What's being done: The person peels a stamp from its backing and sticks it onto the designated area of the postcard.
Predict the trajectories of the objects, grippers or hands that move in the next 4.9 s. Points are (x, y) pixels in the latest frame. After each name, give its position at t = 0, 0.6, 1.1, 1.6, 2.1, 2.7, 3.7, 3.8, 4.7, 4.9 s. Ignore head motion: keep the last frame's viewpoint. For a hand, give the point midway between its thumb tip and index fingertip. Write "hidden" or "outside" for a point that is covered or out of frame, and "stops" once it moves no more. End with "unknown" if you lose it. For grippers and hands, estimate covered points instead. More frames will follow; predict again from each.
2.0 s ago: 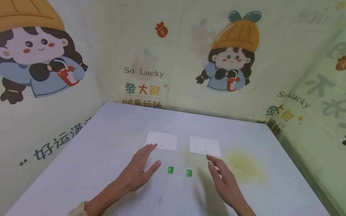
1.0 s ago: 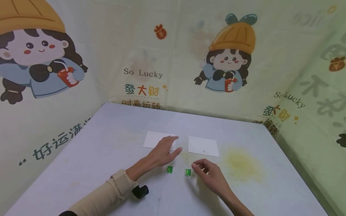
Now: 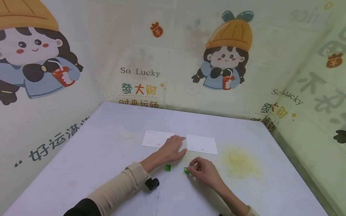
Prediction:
left hand: (185, 145) (187, 146) (187, 148) (187, 148) (184, 147) (177, 154) (182, 169) stops

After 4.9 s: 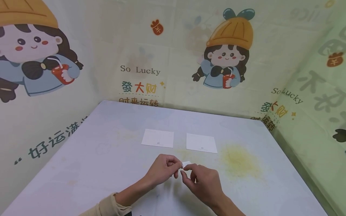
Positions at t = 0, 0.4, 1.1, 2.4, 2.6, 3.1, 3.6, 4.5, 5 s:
small green stamp: (186, 164) (184, 165) (182, 167) (180, 166) (179, 165) (179, 165) (179, 167) stops
small translucent backing film: hidden (184, 167) (183, 168) (187, 164) (190, 162) (181, 190) stops
left hand: (181, 169) (179, 170) (180, 172) (176, 171) (175, 170) (175, 169) (175, 171) (175, 173) (178, 171)
right hand: (185, 173) (185, 173) (184, 176) (190, 169) (192, 168) (192, 168) (182, 176) (181, 177) (185, 171)

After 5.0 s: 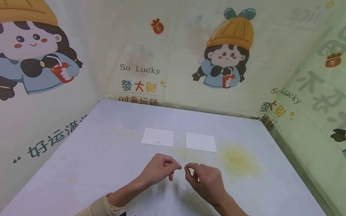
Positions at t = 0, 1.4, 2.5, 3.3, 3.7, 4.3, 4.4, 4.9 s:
small green stamp: (183, 167) (197, 155) (211, 143) (212, 141) stops
left hand: (180, 171) (184, 154) (188, 146) (190, 142) stops
right hand: (187, 171) (200, 158) (214, 145) (216, 142) stops

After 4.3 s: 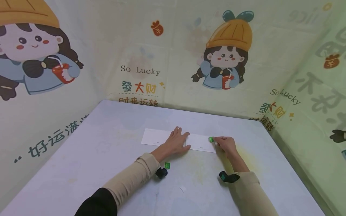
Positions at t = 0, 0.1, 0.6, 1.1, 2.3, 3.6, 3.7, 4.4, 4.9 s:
right hand: (215, 140) (215, 140) (215, 141) (215, 141) (216, 138) (208, 143) stops

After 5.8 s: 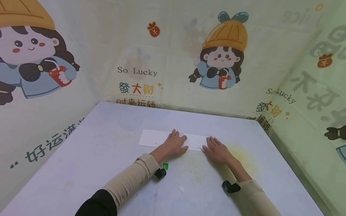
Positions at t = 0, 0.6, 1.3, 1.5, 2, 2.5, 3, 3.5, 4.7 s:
left hand: (186, 143) (187, 144) (187, 141) (186, 139) (179, 140) (174, 143) (164, 146) (155, 145) (144, 138)
right hand: (207, 144) (209, 141) (216, 134) (214, 134) (209, 138) (208, 145) (198, 154) (188, 156) (171, 164)

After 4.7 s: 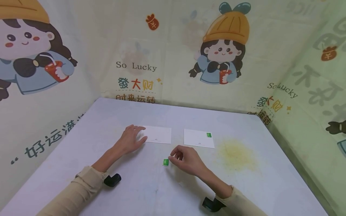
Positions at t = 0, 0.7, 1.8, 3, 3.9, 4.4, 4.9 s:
small green stamp: (166, 162) (166, 162) (165, 161) (165, 160) (170, 154) (172, 152) (172, 152)
left hand: (144, 134) (142, 133) (140, 135) (141, 134) (148, 136) (156, 143) (165, 154)
right hand: (170, 160) (169, 160) (168, 161) (167, 160) (174, 156) (177, 156) (178, 157)

